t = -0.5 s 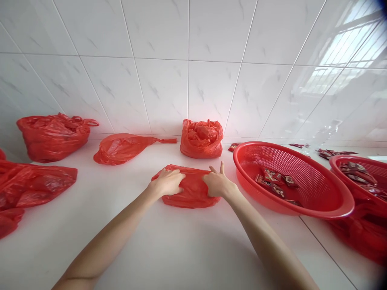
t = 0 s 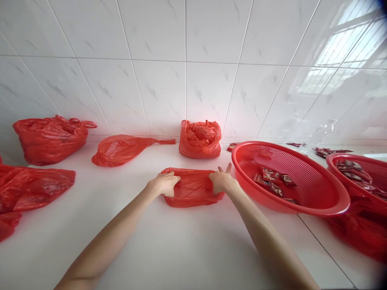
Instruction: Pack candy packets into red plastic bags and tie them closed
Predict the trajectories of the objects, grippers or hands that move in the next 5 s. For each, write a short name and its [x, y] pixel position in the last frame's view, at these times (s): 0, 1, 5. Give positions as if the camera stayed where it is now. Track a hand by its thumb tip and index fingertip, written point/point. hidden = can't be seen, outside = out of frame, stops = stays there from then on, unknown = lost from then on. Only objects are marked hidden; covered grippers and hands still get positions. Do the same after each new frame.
red plastic bag: [191, 188] [201, 186] [197, 185]
left hand: [167, 197]/[175, 189] [188, 194]/[189, 183] [213, 223]/[209, 220]
right hand: [216, 194]/[212, 183] [223, 168]/[219, 150] [249, 179]/[253, 184]

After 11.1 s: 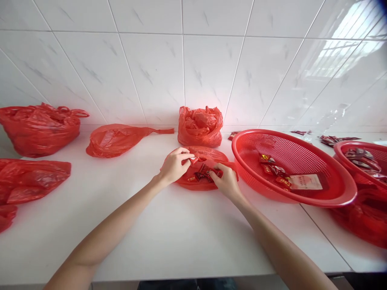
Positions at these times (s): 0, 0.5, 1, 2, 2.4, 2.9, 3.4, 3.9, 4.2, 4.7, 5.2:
red candy packet with white cartoon print: [195, 160] [208, 162] [208, 162] [211, 156] [210, 156] [209, 158] [205, 163] [205, 164] [204, 164] [189, 164] [190, 172]
left hand: [189, 159]/[196, 157] [199, 170]/[208, 167] [203, 162]/[204, 153] [203, 164]/[205, 158] [201, 163]/[203, 160] [200, 163]/[203, 160] [199, 159]/[204, 156] [199, 159]/[203, 155] [198, 159]/[203, 158] [189, 156]/[184, 164] [189, 163]/[190, 153]
right hand: [211, 171]/[210, 172] [216, 162]/[211, 158] [218, 164]/[212, 159] [218, 162]/[213, 161] [222, 160]/[216, 166] [221, 160]/[219, 165] [218, 163]/[215, 168] [218, 163]/[214, 167] [217, 163]/[212, 167] [211, 174]/[208, 167] [213, 171]/[210, 170]

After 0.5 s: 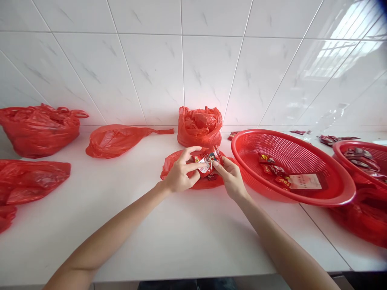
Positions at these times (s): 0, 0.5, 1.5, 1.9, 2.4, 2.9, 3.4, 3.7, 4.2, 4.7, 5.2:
red candy packet with white cartoon print: [207, 162] [207, 162] [210, 156] [209, 156] [207, 158] [204, 163] [204, 164] [203, 164] [189, 165] [189, 172] [185, 171]
left hand: [198, 170]/[208, 167] [203, 162]/[203, 153] [202, 164]/[204, 159] [200, 163]/[203, 160] [199, 163]/[202, 161] [198, 159]/[203, 156] [198, 159]/[203, 155] [198, 159]/[203, 158] [189, 157]/[184, 164] [189, 163]/[189, 153] [203, 170]/[203, 160]
right hand: [215, 163]/[210, 158] [217, 164]/[212, 159] [218, 162]/[212, 161] [221, 160]/[215, 166] [220, 160]/[218, 165] [217, 163]/[215, 168] [217, 163]/[213, 167] [216, 164]/[212, 167] [210, 174]/[208, 167] [213, 171]/[209, 170] [211, 165]/[209, 168]

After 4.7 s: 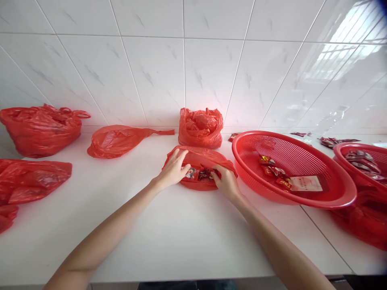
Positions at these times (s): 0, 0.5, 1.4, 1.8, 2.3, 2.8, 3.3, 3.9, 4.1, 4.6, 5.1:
red plastic bag: [200, 169] [199, 171] [199, 171] [199, 171] [199, 171] [199, 171] [199, 171] [192, 170] [188, 166] [171, 165] hidden
red candy packet with black lettering: hidden [205, 168] [208, 162] [209, 160] [210, 161] [210, 162] [204, 167] [203, 165] [203, 165] hidden hidden
left hand: [190, 165]/[190, 154] [204, 171]/[204, 161] [199, 158]/[197, 170] [203, 165]/[204, 166] [204, 167]/[207, 161] [203, 166]/[206, 162] [190, 167]/[194, 162] [169, 169]/[170, 168] [160, 146]/[164, 142] [137, 122]/[140, 115] [125, 119]/[128, 111]
right hand: [213, 172]/[210, 171] [212, 167]/[210, 169] [215, 169]/[219, 174] [217, 169]/[220, 174] [218, 168]/[221, 174] [217, 169]/[217, 173] [210, 171]/[210, 168] [218, 171]/[212, 159] [219, 174]/[215, 154] [233, 148]/[232, 150] [258, 106]/[263, 101]

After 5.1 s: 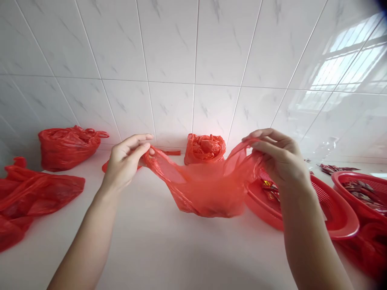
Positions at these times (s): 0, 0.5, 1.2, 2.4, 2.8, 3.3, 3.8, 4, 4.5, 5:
red plastic bag: [207, 188] [182, 201] [199, 194] [197, 180] [189, 197] [188, 198] [195, 192] [196, 193] [198, 193] [194, 192]
left hand: [153, 145]/[154, 139] [169, 155]/[171, 146] [198, 169]/[195, 159] [167, 147]/[164, 140] [184, 162]/[184, 168] [190, 163]/[192, 151] [195, 181]/[197, 175] [193, 179]/[194, 178] [198, 181]/[203, 166] [197, 169]/[199, 178]
right hand: [253, 142]/[256, 138] [222, 150]/[222, 145] [199, 169]/[196, 145] [222, 148]/[221, 158] [193, 168]/[191, 172] [191, 169]/[194, 177] [199, 161]/[192, 164] [200, 161]/[192, 162] [201, 163]/[195, 170] [200, 166]/[192, 159]

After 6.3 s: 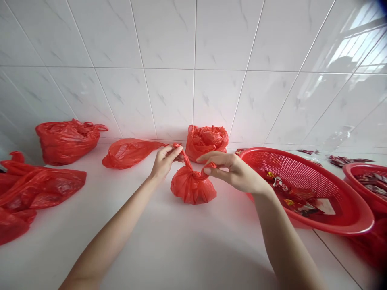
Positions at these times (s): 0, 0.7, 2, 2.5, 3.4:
red plastic bag: [193, 185] [208, 206] hidden hidden hidden
crumpled red plastic bag: hidden hidden [210, 138] [216, 137] [219, 144]
left hand: [184, 149]/[183, 154] [212, 181]/[207, 183] [105, 153]/[90, 140] [212, 141]/[213, 130] [197, 160]/[199, 163]
right hand: [204, 167]/[197, 167] [209, 151]/[210, 164] [247, 146]/[243, 144] [235, 155]/[229, 156] [221, 145]/[217, 143]

